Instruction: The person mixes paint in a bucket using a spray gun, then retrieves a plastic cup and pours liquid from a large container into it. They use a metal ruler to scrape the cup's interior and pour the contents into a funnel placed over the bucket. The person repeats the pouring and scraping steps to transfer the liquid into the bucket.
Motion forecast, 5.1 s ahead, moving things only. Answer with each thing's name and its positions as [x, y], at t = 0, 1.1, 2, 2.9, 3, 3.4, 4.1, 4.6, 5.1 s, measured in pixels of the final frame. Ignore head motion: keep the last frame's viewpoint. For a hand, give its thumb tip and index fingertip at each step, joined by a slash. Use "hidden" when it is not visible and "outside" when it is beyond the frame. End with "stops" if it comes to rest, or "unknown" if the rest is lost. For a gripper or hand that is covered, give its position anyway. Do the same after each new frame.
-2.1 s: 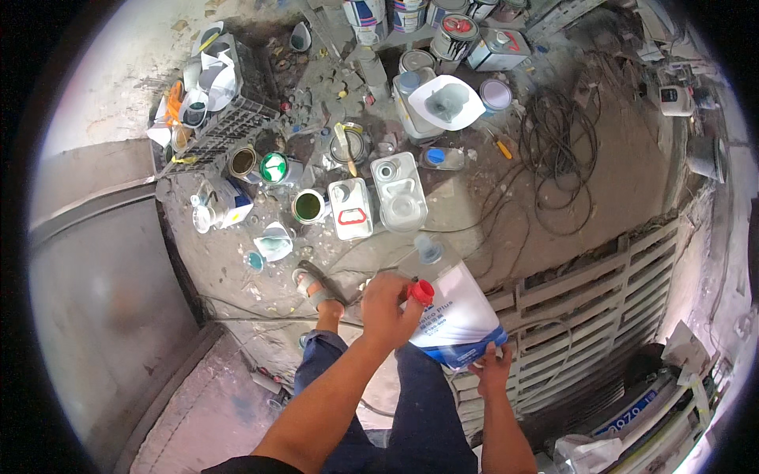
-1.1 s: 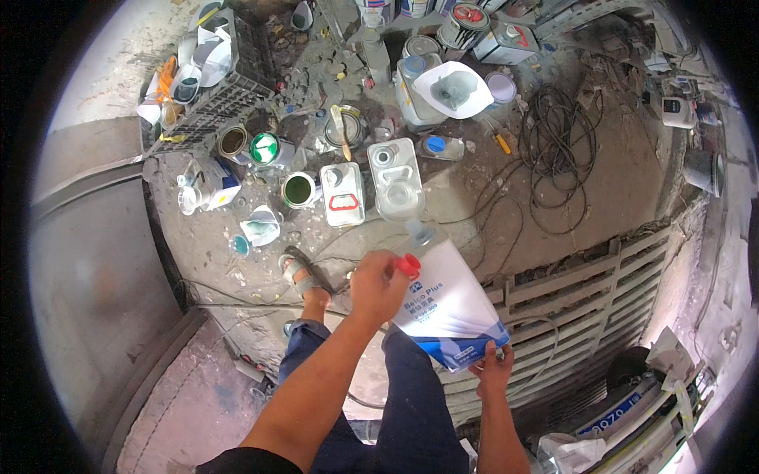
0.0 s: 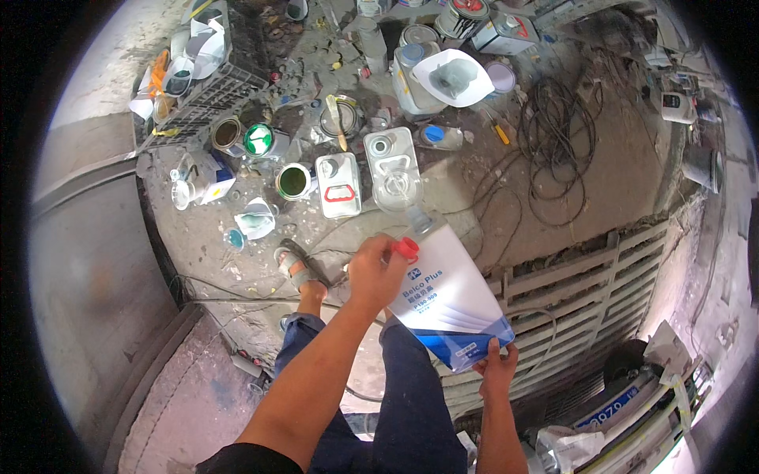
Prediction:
large white and blue rectangular can: [448, 296] [440, 298] [438, 296] [430, 290] [429, 288] [400, 294] [235, 343] [176, 295] [188, 249]
red screw cap: [406, 249] [400, 251] [399, 249] [401, 254] [401, 256] [396, 325] [222, 409] [160, 308] [165, 258]
left hand: [402, 251]/[396, 251] [400, 250]/[396, 253] [396, 249]/[391, 251] [400, 252]/[394, 254] [399, 255]/[392, 257] [390, 322]/[382, 320] [221, 409]/[220, 408] [159, 308]/[164, 307] [164, 261]/[166, 261]
right hand: [495, 341]/[504, 340] [491, 343]/[500, 342] [491, 343]/[498, 343] [485, 335]/[486, 334] [485, 334]/[483, 332] [464, 319]/[453, 318] [318, 338]/[331, 324] [347, 350]/[360, 339] [350, 331]/[361, 318]

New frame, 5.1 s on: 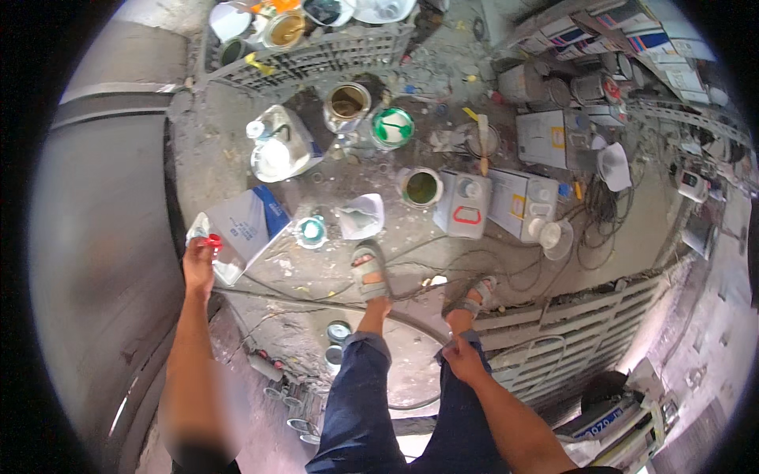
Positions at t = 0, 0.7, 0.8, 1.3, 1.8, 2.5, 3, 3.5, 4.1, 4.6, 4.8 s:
red screw cap: [212, 242] [201, 272] [215, 275] [231, 269] stops
metal can with red handle: [464, 204] [464, 204] [462, 203] [461, 199] [463, 210] [482, 297] [524, 308] [529, 322] [526, 331] [535, 326] [536, 331]
small whitish cap: [471, 188] [471, 188] [471, 188] [471, 188] [471, 188] [450, 308] [485, 314] [489, 324] stops
left hand: [208, 245]/[209, 244] [200, 272]/[196, 268] [210, 275]/[207, 271] [228, 272]/[225, 267] [231, 275]/[222, 267] [463, 334]/[468, 325] [505, 341]/[513, 330] [503, 347]/[504, 342] [510, 329]/[497, 332] [505, 321]/[500, 330] [527, 345]/[524, 335]
right hand: [446, 349]/[453, 337] [464, 222]/[483, 207] [459, 219]/[482, 203] [444, 213]/[485, 198] [450, 228]/[484, 207] [472, 335]/[477, 301] [504, 341]/[519, 310] [509, 353]/[525, 325] [501, 357]/[525, 329] [511, 355]/[539, 326] [515, 356]/[539, 329]

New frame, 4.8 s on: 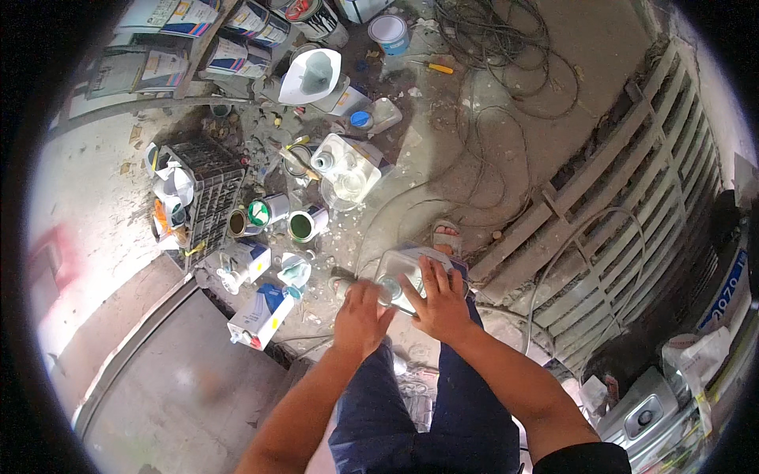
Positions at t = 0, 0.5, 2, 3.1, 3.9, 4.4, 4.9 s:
metal can with red handle: [409, 277] [401, 268] [415, 239] [407, 230] [411, 233] stops
small whitish cap: [385, 292] [372, 280] [373, 345] [376, 354] stops
left hand: [388, 303]/[378, 295] [377, 290]/[369, 287] [369, 344]/[380, 347] [375, 350]/[385, 355] stops
right hand: [417, 312]/[404, 276] [403, 307]/[395, 265] [419, 259]/[410, 199] [384, 234]/[386, 184] [382, 237]/[390, 187] stops

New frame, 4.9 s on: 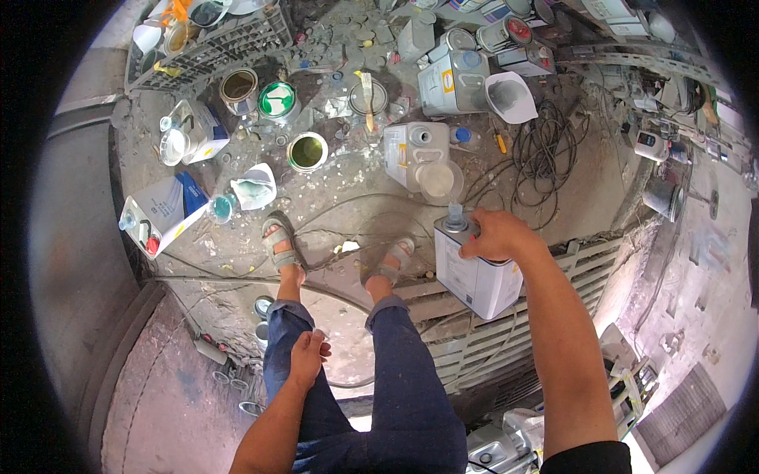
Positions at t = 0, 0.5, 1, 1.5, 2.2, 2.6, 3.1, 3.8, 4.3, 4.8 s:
metal can with red handle: [477, 267] [476, 267] [473, 267] [466, 262] [389, 239] [358, 169] [349, 171] stops
small whitish cap: [320, 335] [320, 336] [320, 336] [319, 337] [300, 320] [274, 287] [286, 211] [311, 138] [321, 142] [323, 142]
left hand: [318, 332]/[323, 341] [318, 332]/[324, 341] [317, 333]/[323, 341] [316, 333]/[322, 341] [298, 315]/[304, 324] [269, 284]/[273, 294] [289, 210]/[284, 222] [326, 144]/[311, 152] [321, 149]/[315, 148] [332, 151]/[317, 149]
right hand: [469, 255]/[479, 223] [466, 255]/[476, 220] [466, 255]/[477, 221] [462, 259]/[475, 222] [379, 271]/[399, 233] [344, 196]/[366, 166] [334, 189]/[356, 166] [398, 350]/[407, 329] [402, 345]/[405, 331] [405, 344]/[410, 331]

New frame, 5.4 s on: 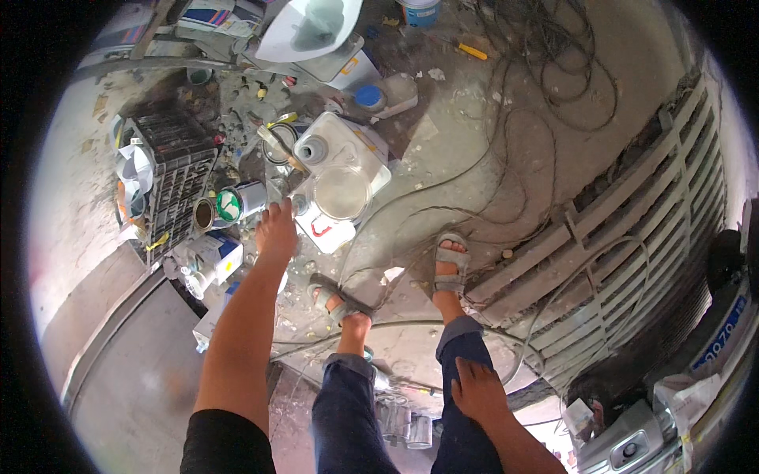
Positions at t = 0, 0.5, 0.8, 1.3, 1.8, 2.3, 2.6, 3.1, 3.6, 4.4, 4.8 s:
long metal ruler: hidden hidden hidden hidden hidden [392, 452] [394, 449] [393, 451] [386, 447] [391, 433] [392, 431]
left hand: [291, 225]/[286, 209] [378, 423]/[364, 403] [414, 446]/[396, 425] [475, 444]/[465, 429] [483, 455]/[481, 438] [474, 451]/[477, 440] stops
right hand: [457, 383]/[463, 361] [484, 381]/[480, 360] [507, 376]/[495, 361] [515, 386]/[499, 365] [388, 441]/[381, 430] [380, 448]/[378, 444] [389, 438]/[382, 437] [381, 443]/[379, 440] [373, 438]/[374, 432] [390, 425]/[384, 413] [393, 421]/[393, 414]

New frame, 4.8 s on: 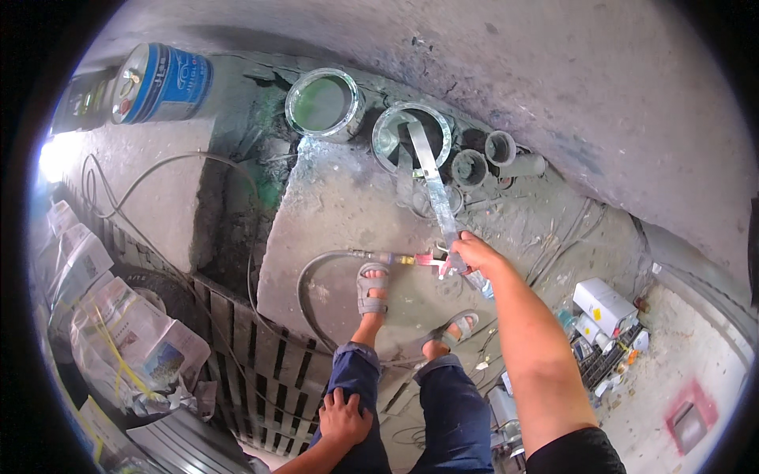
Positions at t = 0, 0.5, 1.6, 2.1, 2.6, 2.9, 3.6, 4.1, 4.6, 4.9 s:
long metal ruler: [435, 187] [429, 173] [463, 163] [450, 158] [455, 167] [492, 208] [599, 347] [580, 419] [553, 409] [541, 405]
left hand: [366, 413]/[356, 398] [362, 414]/[352, 399] [361, 415]/[353, 399] [360, 415]/[350, 399] [358, 415]/[349, 399] [359, 414]/[349, 399] [355, 402]/[346, 375] [490, 386]/[484, 378] [563, 349]/[571, 336] [557, 339]/[558, 333]
right hand: [454, 249]/[452, 245] [435, 220]/[436, 227] [484, 216]/[496, 195] [469, 209]/[477, 199] [479, 208]/[481, 211] [510, 249]/[512, 250] [555, 391]/[574, 383] [545, 438]/[552, 437] [536, 428]/[538, 428] [532, 425]/[532, 426]

